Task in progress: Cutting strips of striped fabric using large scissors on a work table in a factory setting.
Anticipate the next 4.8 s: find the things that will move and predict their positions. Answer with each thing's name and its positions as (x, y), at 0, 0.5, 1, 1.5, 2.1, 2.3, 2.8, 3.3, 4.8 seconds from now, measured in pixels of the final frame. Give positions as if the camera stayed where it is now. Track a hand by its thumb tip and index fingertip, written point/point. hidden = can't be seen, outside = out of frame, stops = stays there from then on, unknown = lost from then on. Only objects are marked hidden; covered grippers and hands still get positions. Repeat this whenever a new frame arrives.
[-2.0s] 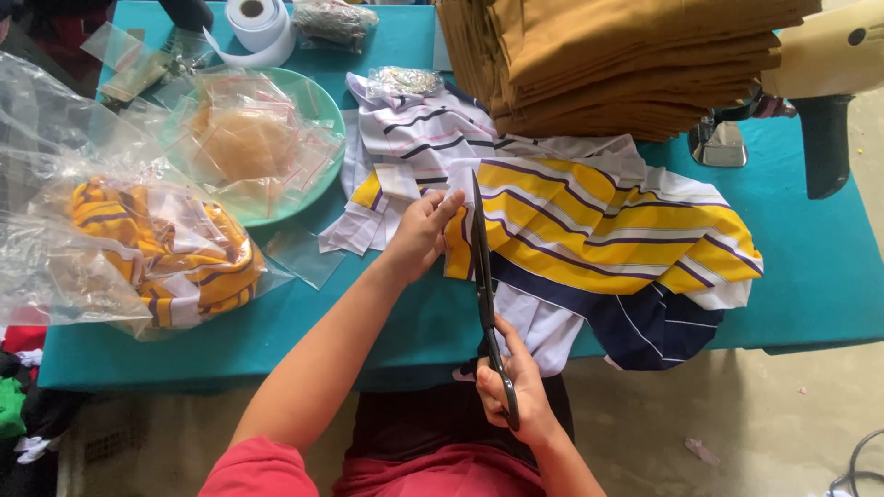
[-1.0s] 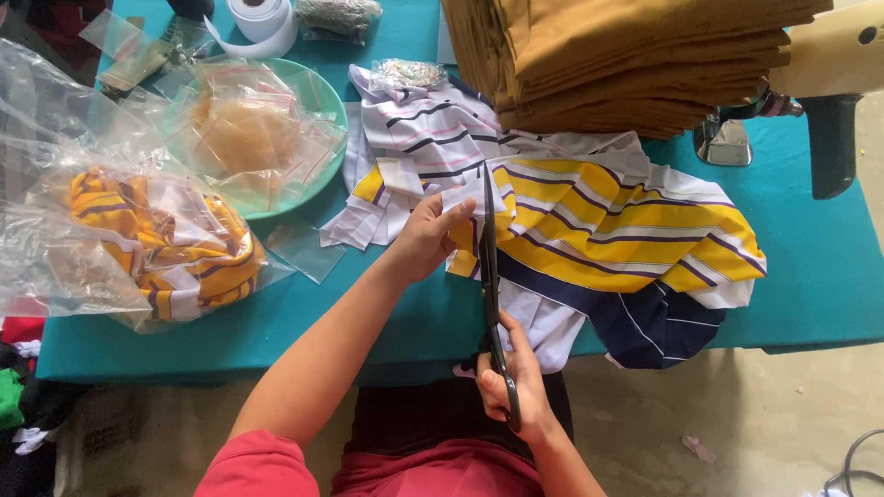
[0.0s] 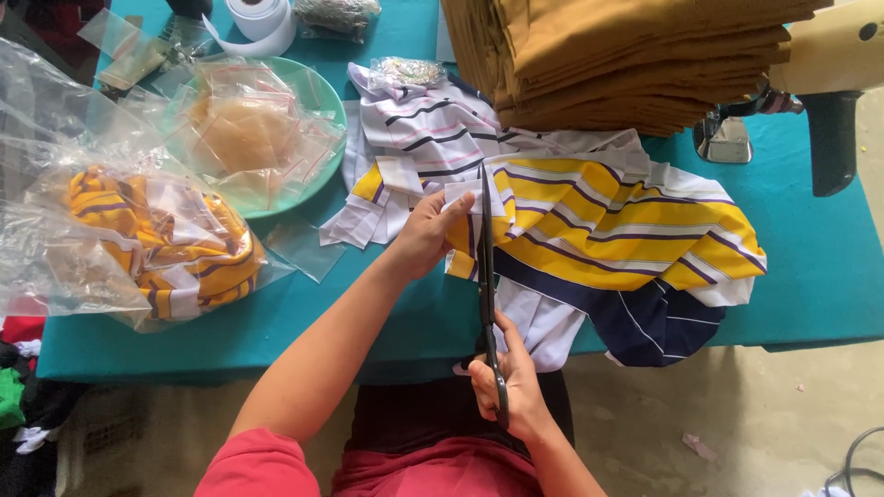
large black scissors: (488, 297) (491, 286) (489, 279) (496, 255) (587, 202) (610, 222) stops
narrow yellow and white fabric strip: (463, 244) (465, 243) (464, 244) (459, 238) (463, 236) (469, 246) (485, 268) (462, 313) (478, 385)
left hand: (470, 199)/(486, 198) (473, 205)/(487, 200) (474, 206)/(485, 201) (468, 186)/(474, 188) (469, 189)/(472, 198) (487, 209)/(485, 213) (511, 369)/(541, 369) (461, 171)/(425, 75) outside
right hand: (471, 362)/(486, 307) (477, 352)/(487, 296) (476, 345)/(489, 290) (491, 330)/(505, 269) (618, 257)/(619, 235) (603, 284)/(625, 220) (496, 323)/(498, 280) (478, 415)/(469, 415) outside/(517, 411)

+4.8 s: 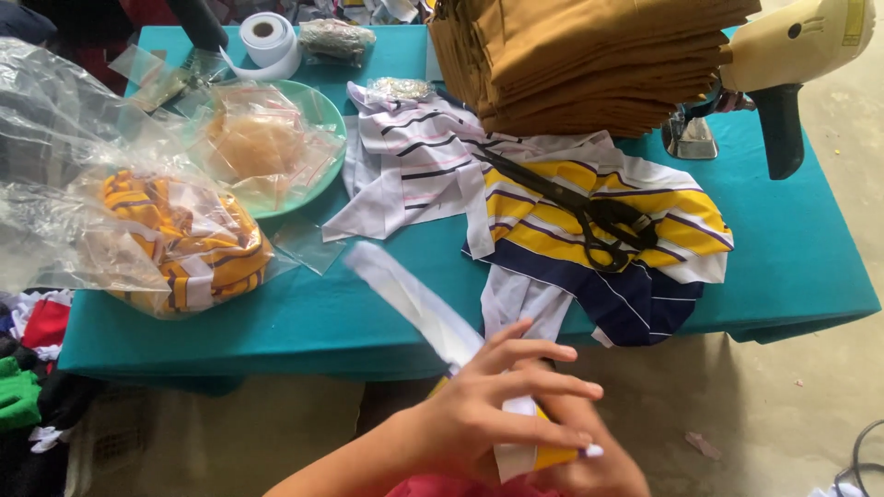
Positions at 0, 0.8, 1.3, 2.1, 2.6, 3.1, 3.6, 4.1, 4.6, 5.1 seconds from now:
large black scissors: (573, 203) (573, 203) (573, 203) (573, 203) (566, 192) (565, 192) (667, 294) (648, 366) (622, 336) (625, 363)
yellow striped fabric piece: (601, 214) (601, 214) (601, 214) (601, 214) (601, 214) (601, 214) (601, 214) (590, 213) (570, 165) (584, 179)
narrow yellow and white fabric strip: (463, 342) (481, 393) (482, 392) hidden hidden hidden hidden hidden hidden hidden
left hand: (550, 470)/(586, 445) (476, 357)/(513, 363) (449, 380)/(478, 336) (389, 269)/(395, 272) (406, 274)/(408, 275) (404, 275)/(404, 280) (425, 276)/(424, 280) (457, 215)/(444, 220) (481, 203)/(470, 212) (564, 212)/(566, 219)
right hand: (511, 472)/(502, 377) (491, 398)/(466, 351) (479, 385)/(480, 333) (429, 158)/(412, 124) (578, 211)/(581, 193) (569, 215)/(582, 189) (667, 332)/(675, 313) (638, 399)/(646, 384) (608, 362)/(614, 348) (614, 390)/(619, 375)

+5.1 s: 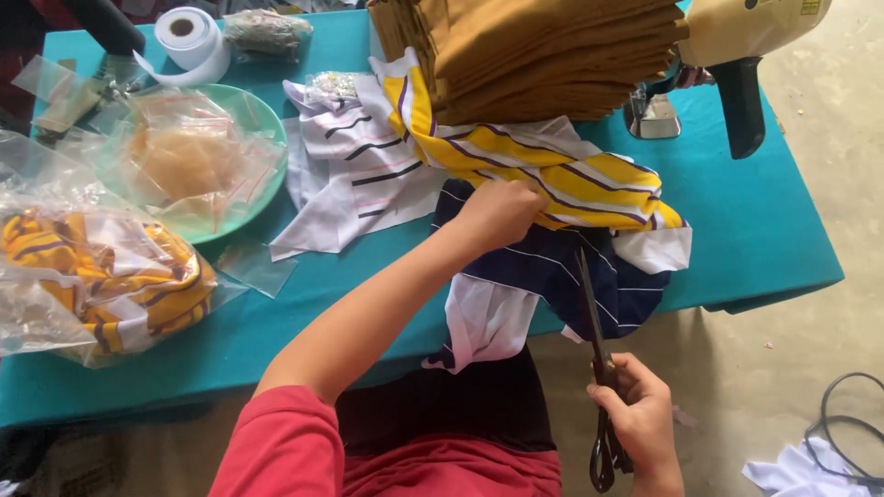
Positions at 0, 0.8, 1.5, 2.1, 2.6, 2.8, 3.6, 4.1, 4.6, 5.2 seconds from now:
large black scissors: (599, 359) (570, 299) (575, 202) (580, 225) stops
yellow striped fabric piece: (546, 173) (428, 196) (438, 217) (429, 228) (420, 241) (420, 241) (412, 231) (394, 228) (406, 227) (386, 244)
left hand: (530, 206)/(532, 213) (339, 199)/(378, 183) (433, 287)/(420, 299) (396, 265)/(397, 296) (386, 255)/(395, 289) (389, 253)/(396, 288) (393, 260)/(396, 293) (392, 259)/(391, 300) (397, 257)/(397, 299) (406, 309)/(410, 289)
right hand: (590, 386)/(594, 370) (563, 342)/(570, 325) (573, 228)/(592, 202) (488, 280)/(499, 244) (497, 274)/(501, 257) (496, 276)/(498, 259) (498, 276)/(493, 263) (497, 274)/(491, 263) (499, 275)/(494, 264) (464, 317)/(459, 313)

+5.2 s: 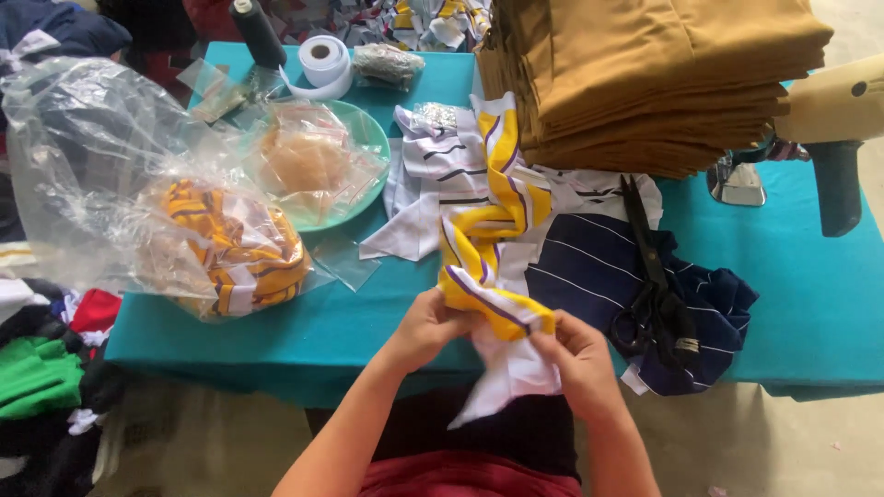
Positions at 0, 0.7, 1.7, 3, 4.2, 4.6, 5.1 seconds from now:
yellow striped fabric piece: (497, 248) (490, 263) (470, 192) (470, 217) (483, 214) (512, 130) (487, 194)
left hand: (480, 318)/(485, 301) (465, 331)/(479, 317) (476, 288)/(476, 268) (440, 289)/(413, 217) (456, 307)/(487, 318) (477, 164)/(481, 129) (472, 272)/(500, 265)
right hand: (533, 336)/(528, 332) (544, 253)/(546, 237) (493, 152)/(502, 99) (572, 266)/(587, 224) (555, 285)/(540, 259) (614, 150)/(609, 121) (592, 284)/(591, 250)

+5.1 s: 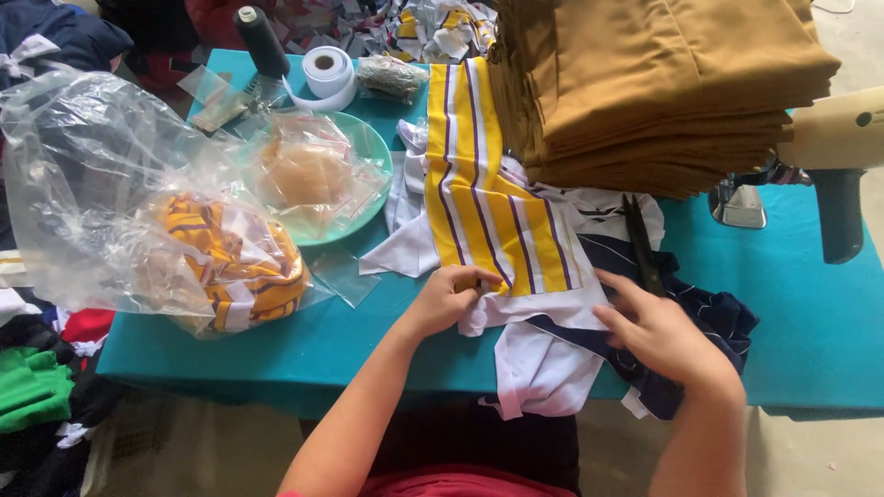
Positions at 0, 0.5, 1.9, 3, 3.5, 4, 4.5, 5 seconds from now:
large black scissors: (645, 260) (645, 260) (655, 305) (453, 338) (446, 336) (582, 269) (560, 255) (618, 232)
left hand: (474, 292)/(502, 286) (479, 291)/(499, 286) (484, 287)/(499, 287) (447, 249)/(445, 277) (454, 251)/(448, 280) (438, 248)/(466, 267) (445, 244)/(471, 270) (473, 262)/(482, 282)
right hand: (596, 310)/(594, 274) (645, 302)/(609, 341) (622, 350)/(618, 343) (490, 378)/(459, 349) (486, 400)/(442, 361) (554, 339)/(585, 298) (551, 307)/(585, 289) (584, 276)/(626, 264)

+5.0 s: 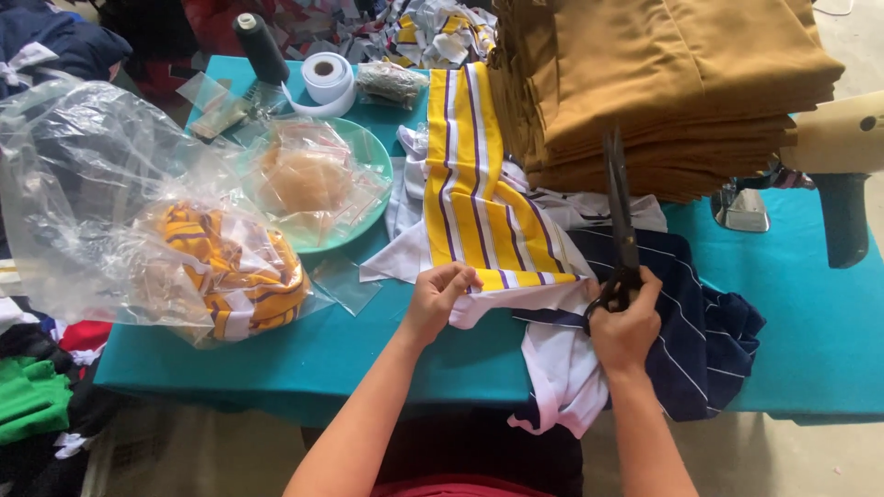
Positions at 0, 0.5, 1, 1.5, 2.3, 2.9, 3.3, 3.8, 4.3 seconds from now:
large black scissors: (626, 242) (613, 239) (615, 221) (593, 241) (638, 239) (658, 245) (656, 256) (634, 265) (525, 414)
left hand: (476, 268)/(486, 289) (487, 291)/(492, 269) (480, 288)/(489, 254) (472, 309)/(507, 294) (473, 304)/(500, 267) (487, 301)/(500, 263) (472, 305)/(489, 276) (472, 299)/(479, 257) (469, 292)/(477, 263)
right hand: (588, 281)/(630, 269) (584, 281)/(627, 260) (593, 277)/(620, 242) (601, 290)/(616, 259) (593, 277)/(642, 264) (607, 278)/(658, 272) (593, 281)/(647, 273) (570, 341)/(599, 286) (550, 491)/(510, 436)

